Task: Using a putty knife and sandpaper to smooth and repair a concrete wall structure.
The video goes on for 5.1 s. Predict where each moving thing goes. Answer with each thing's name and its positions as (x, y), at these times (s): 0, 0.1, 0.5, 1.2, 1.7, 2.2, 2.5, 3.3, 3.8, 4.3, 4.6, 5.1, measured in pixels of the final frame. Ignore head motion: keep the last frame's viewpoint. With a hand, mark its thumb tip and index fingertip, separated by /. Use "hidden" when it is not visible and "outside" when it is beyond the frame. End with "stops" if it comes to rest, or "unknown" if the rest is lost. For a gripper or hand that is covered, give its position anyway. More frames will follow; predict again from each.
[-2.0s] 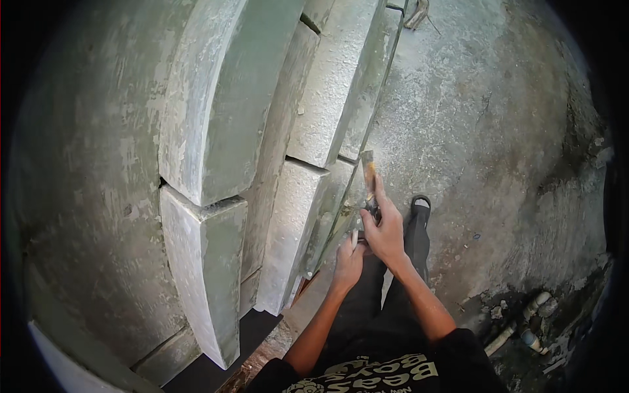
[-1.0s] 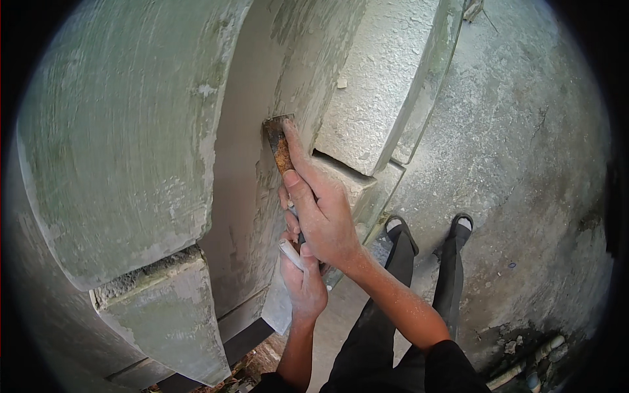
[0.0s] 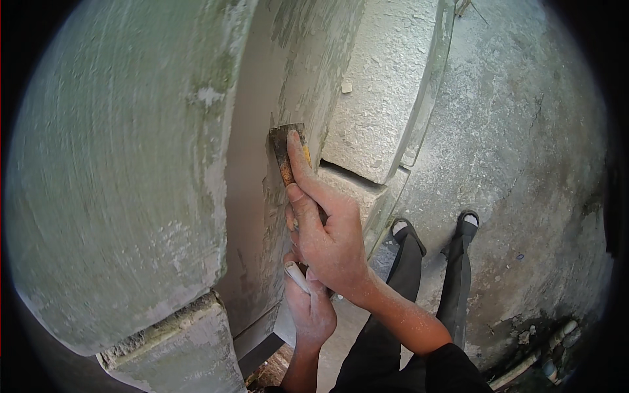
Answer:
rusty putty knife with black and yellow handle: (298, 192) (298, 168) (295, 178) (298, 149) (302, 175) (299, 183) (296, 173) (297, 124) (309, 128) (420, 224) (494, 359) (548, 331)
small white roll of sandpaper: (299, 277) (297, 260) (298, 273) (299, 251) (310, 266) (310, 267) (309, 261) (306, 222) (318, 213) (375, 268) (389, 278) (463, 244)
left hand: (315, 269)/(303, 243) (313, 259)/(304, 238) (313, 263)/(310, 247) (321, 238)/(317, 222) (327, 256)/(312, 239) (331, 258)/(316, 242) (325, 253)/(314, 237) (319, 218)/(318, 208) (337, 216)/(326, 197) (385, 265)/(384, 251) (390, 284)/(385, 278) (465, 252)/(453, 250)
right hand: (292, 185)/(290, 136) (292, 174)/(293, 124) (289, 170)/(290, 120) (297, 144)/(295, 95) (301, 175)/(297, 126) (300, 181)/(291, 129) (296, 175)/(289, 126) (296, 120)/(292, 76) (309, 133)/(302, 98) (416, 194)/(423, 146) (497, 354)/(500, 351) (542, 334)/(550, 326)

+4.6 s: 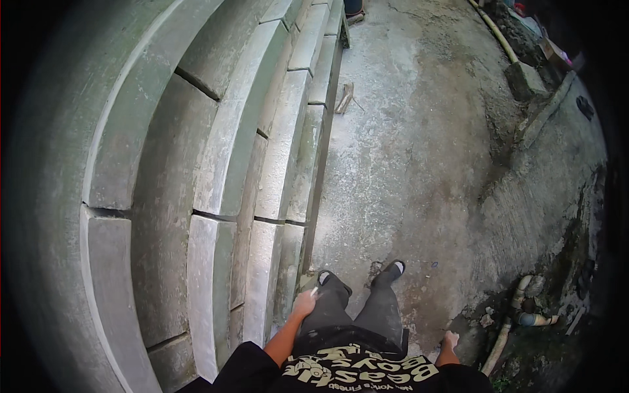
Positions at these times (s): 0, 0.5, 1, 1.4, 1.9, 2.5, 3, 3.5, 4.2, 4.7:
rusty putty knife with black and yellow handle: (448, 338) (485, 293) (458, 224) (416, 154) (351, 78) (311, 119) (264, 131) stops
small white roll of sandpaper: (313, 292) (357, 260) (361, 203) (375, 240) (358, 202) (330, 142) (268, 128) (263, 133) stops
left hand: (314, 294)/(312, 294) (359, 264)/(353, 267) (365, 208)/(362, 213) (381, 239)/(381, 243) (437, 208)/(438, 209) (338, 142)/(320, 153) (274, 133)/(255, 151) (270, 136)/(250, 155) (266, 133)/(248, 152) (267, 131)/(250, 154)
right hand: (446, 332)/(451, 331) (479, 297)/(487, 290) (494, 193)/(493, 186) (454, 95)/(455, 94) (356, 76)/(351, 80) (319, 113)/(306, 121) (276, 125)/(262, 131) (271, 130)/(260, 136) (268, 128)/(254, 134) (269, 129)/(254, 134)

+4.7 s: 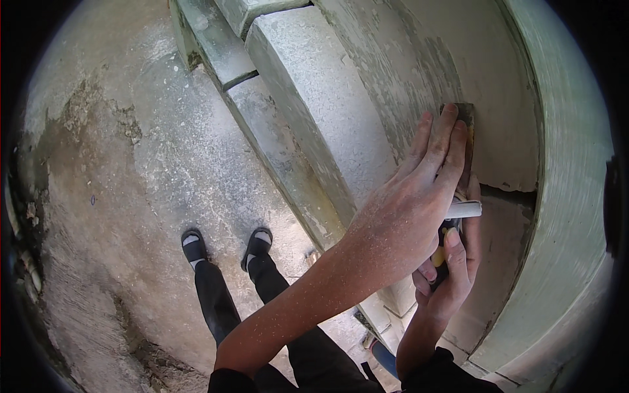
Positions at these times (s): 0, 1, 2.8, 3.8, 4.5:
rusty putty knife with black and yellow handle: (455, 196) (451, 190) (443, 127) (434, 140) (435, 138)
small white roll of sandpaper: (463, 209) (458, 199) (454, 118) (439, 141) (441, 133)
left hand: (440, 208)/(452, 130) (434, 192)/(457, 118) (418, 135)/(431, 60) (408, 138)/(424, 65) (408, 125)/(420, 45)
right hand: (453, 225)/(456, 182) (453, 212)/(453, 174) (450, 149)/(442, 117) (435, 165)/(432, 128) (442, 145)/(440, 112)

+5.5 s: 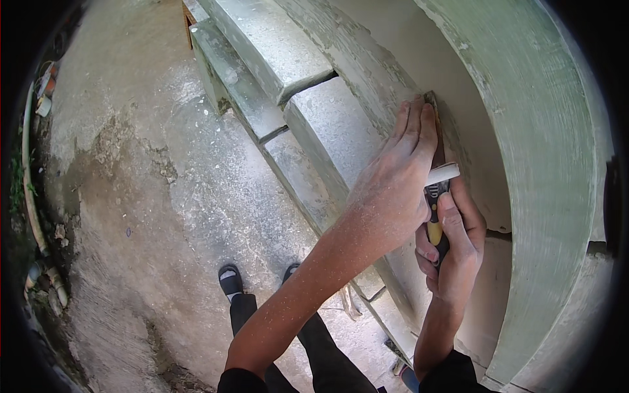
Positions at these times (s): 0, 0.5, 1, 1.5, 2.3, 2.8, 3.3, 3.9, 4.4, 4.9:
rusty putty knife with black and yellow handle: (436, 179) (430, 170) (425, 168) (434, 184) (436, 175) (423, 154) (425, 164) (394, 130) (334, 327) (332, 359)
small white roll of sandpaper: (442, 174) (434, 166) (428, 164) (439, 188) (438, 171) (429, 145) (429, 154) (400, 114) (227, 330) (197, 338)
left hand: (424, 183)/(428, 113) (415, 173)/(415, 106) (403, 155)/(405, 86) (422, 188)/(424, 113) (414, 164)/(416, 98) (403, 149)/(404, 85) (404, 149)/(409, 85) (373, 127)/(375, 63) (226, 333)/(224, 314) (195, 362)/(194, 369)
right hand: (443, 204)/(440, 172) (435, 193)/(427, 163) (432, 173)/(427, 144) (436, 207)/(435, 173) (437, 177)/(429, 147) (427, 169)/(421, 139) (428, 179)/(425, 145) (399, 155)/(397, 121) (332, 336)/(330, 315) (332, 388)/(332, 383)

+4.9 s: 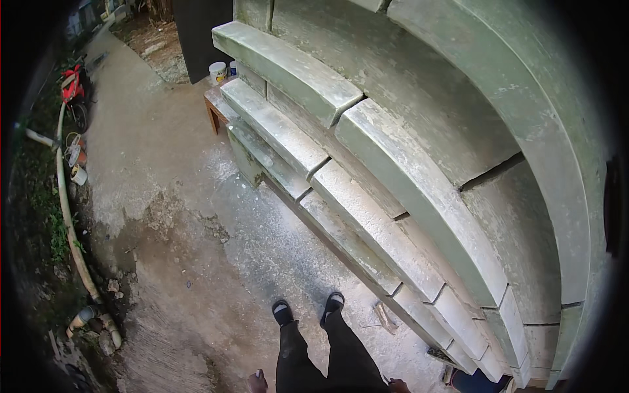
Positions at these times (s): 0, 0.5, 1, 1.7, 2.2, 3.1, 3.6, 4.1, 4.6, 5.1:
rusty putty knife with black and yellow handle: (373, 347) (377, 373) outside (356, 389) (355, 381) (599, 255) (596, 254) (594, 253) (596, 245) (601, 230)
small white roll of sandpaper: (266, 339) (243, 347) (251, 346) (247, 336) (238, 300) (587, 263) (585, 265) (584, 266) (587, 258) (594, 236)
left hand: (261, 372)/(259, 380) (243, 346)/(241, 351) (256, 349)/(246, 351) (251, 342)/(244, 343) (245, 307)/(242, 302) (582, 259)/(606, 218) (578, 257)/(603, 211) (578, 253)/(602, 208) (581, 246)/(605, 203) unknown
right hand: (381, 385)/(381, 383) (371, 374)/(371, 371) outside outside (354, 385)/(361, 374) unknown

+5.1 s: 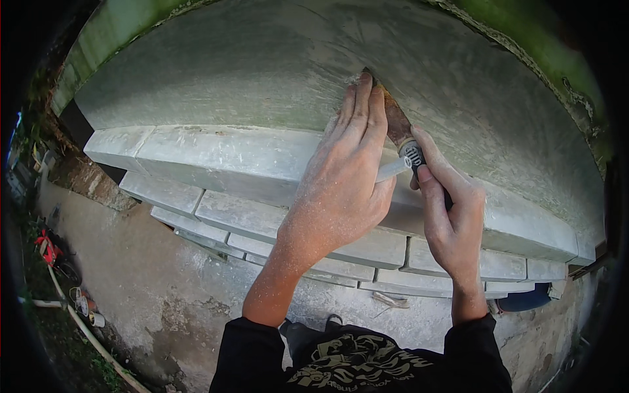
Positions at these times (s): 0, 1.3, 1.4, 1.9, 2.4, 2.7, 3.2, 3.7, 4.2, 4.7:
rusty putty knife with black and yellow handle: (409, 147) (396, 149) (384, 128) (377, 133) (381, 131) (375, 149) (371, 140) (357, 123) (392, 129) (379, 125)
small white roll of sandpaper: (394, 168) (383, 175) (378, 155) (360, 153) (367, 152) (356, 170) (361, 167) (354, 150) (385, 161) (375, 154)
left hand: (376, 170)/(378, 92) (358, 161)/(349, 79) (358, 155)/(344, 77) (344, 157)/(336, 73) (346, 152)/(336, 69) (339, 163)/(331, 84) (344, 163)/(328, 88) (336, 151)/(315, 78) (355, 157)/(346, 79) (349, 152)/(335, 74)
right hand: (430, 189)/(424, 145) (406, 172)/(398, 122) (406, 164)/(396, 114) (398, 166)/(389, 117) (392, 158)/(382, 110) (391, 177)/(384, 130) (395, 169)/(384, 120) (383, 157)/(371, 109) (412, 165)/(402, 113) (402, 160)/(391, 110)

